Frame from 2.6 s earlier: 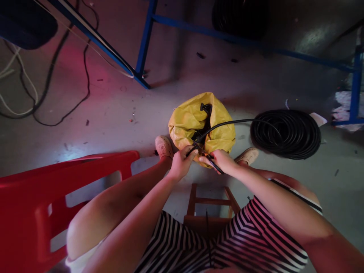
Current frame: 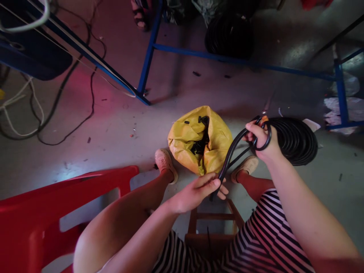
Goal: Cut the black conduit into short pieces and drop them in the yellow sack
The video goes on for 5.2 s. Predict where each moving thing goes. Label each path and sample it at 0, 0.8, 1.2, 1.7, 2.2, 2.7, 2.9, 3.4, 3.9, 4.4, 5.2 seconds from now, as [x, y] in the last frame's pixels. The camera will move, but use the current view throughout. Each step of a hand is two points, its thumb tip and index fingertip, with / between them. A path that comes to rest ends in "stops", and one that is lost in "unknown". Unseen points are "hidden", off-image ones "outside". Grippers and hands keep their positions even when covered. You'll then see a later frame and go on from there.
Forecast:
black-handled scissors: [264, 121] [229, 149] [223, 167] [217, 175] [219, 174] [219, 174] [219, 174] [218, 174] [219, 175] [217, 175] [212, 174]
black corrugated conduit: [226, 161] [208, 164] [196, 152] [200, 158] [202, 159] [202, 159] [202, 160] [203, 161] [204, 162] [201, 161] [199, 167]
left hand: [223, 181]/[225, 187] [214, 166]/[211, 171] [196, 157]/[195, 156] [201, 162]/[201, 157] [203, 162]/[204, 156] [203, 163]/[203, 156] [204, 163]/[203, 156] [204, 165]/[204, 159] [205, 165]/[206, 159] [203, 165]/[203, 161] [201, 169]/[202, 166]
right hand: [245, 124]/[249, 127] [213, 156]/[219, 156] [212, 176]/[216, 174] [206, 183]/[212, 181] [207, 182]/[215, 181] [207, 183]/[215, 182] [206, 183]/[214, 182] [207, 183]/[214, 181] [207, 183]/[214, 182] [206, 179]/[216, 186] [202, 177]/[215, 186]

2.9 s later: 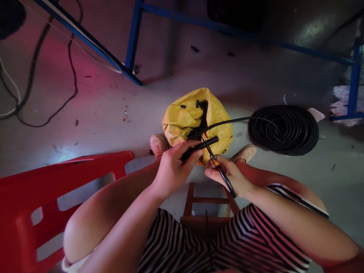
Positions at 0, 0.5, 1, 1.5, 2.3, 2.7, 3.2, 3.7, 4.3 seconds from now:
black-handled scissors: [216, 163] [216, 163] [216, 164] [214, 164] [210, 162] [208, 161] [208, 160] [198, 136] [195, 121]
black corrugated conduit: [198, 147] [200, 148] [200, 149] [198, 149] [195, 154] [192, 152] [191, 152] [182, 142] [178, 106]
left hand: [201, 151]/[200, 143] [201, 153]/[201, 147] [202, 153]/[203, 147] [200, 152]/[200, 148] [197, 157]/[199, 154] [195, 153]/[195, 152] [194, 153]/[193, 152] [199, 137]/[195, 142] [195, 105]/[187, 116]
right hand: [203, 172]/[211, 171] [204, 172]/[211, 170] [203, 172]/[210, 171] [202, 168]/[212, 174] [198, 165]/[212, 174] [194, 163]/[207, 170] [193, 164]/[208, 170] [183, 146]/[207, 150] [191, 132]/[196, 128]

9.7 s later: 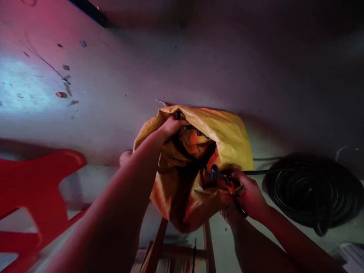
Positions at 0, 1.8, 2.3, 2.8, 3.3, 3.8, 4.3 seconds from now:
yellow sack: [193, 162] [203, 219] stops

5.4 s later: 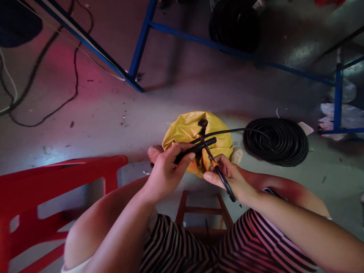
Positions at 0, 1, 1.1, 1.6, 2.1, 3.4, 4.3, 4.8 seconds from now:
black-handled scissors: [215, 165] [210, 174] [210, 175] [204, 174] [203, 176] [206, 176] stops
black corrugated conduit: [197, 148] [191, 157] [194, 163] [189, 162] [188, 163] [190, 160] [193, 160] [193, 160]
left hand: [193, 154]/[195, 149] [192, 162]/[192, 157] [193, 167]/[196, 162] [189, 165]/[193, 162] [188, 167]/[189, 166] [193, 163]/[192, 160] stops
right hand: [203, 174]/[214, 170] [196, 182]/[210, 177] [196, 184]/[209, 177] [191, 179]/[204, 175] [193, 182]/[206, 180] [194, 183]/[207, 177] stops

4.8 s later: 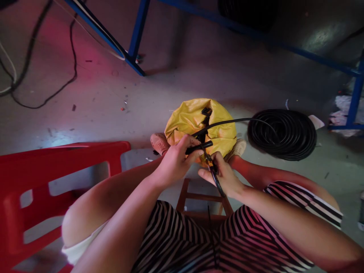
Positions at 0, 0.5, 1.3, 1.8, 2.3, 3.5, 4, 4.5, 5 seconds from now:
black-handled scissors: [210, 165] [210, 164] [211, 162] [210, 163] [207, 162] [207, 163] [206, 163] [217, 149] [252, 131]
black corrugated conduit: [197, 147] [196, 147] [197, 146] [201, 150] [197, 150] [196, 151] [192, 151] [198, 156] [207, 148]
left hand: [200, 150]/[198, 147] [200, 151]/[195, 147] [199, 148]/[200, 146] [199, 152]/[201, 149] [197, 152]/[198, 148] [196, 153]/[197, 150] [193, 153]/[194, 150] [200, 157]/[202, 151] [197, 159]/[199, 158]
right hand: [198, 172]/[211, 166] [199, 168]/[213, 166] [200, 169]/[215, 162] [199, 168]/[212, 161] [197, 167]/[208, 164] [196, 167]/[207, 164] [195, 170]/[209, 169] [202, 158]/[216, 151] [228, 139]/[237, 136]

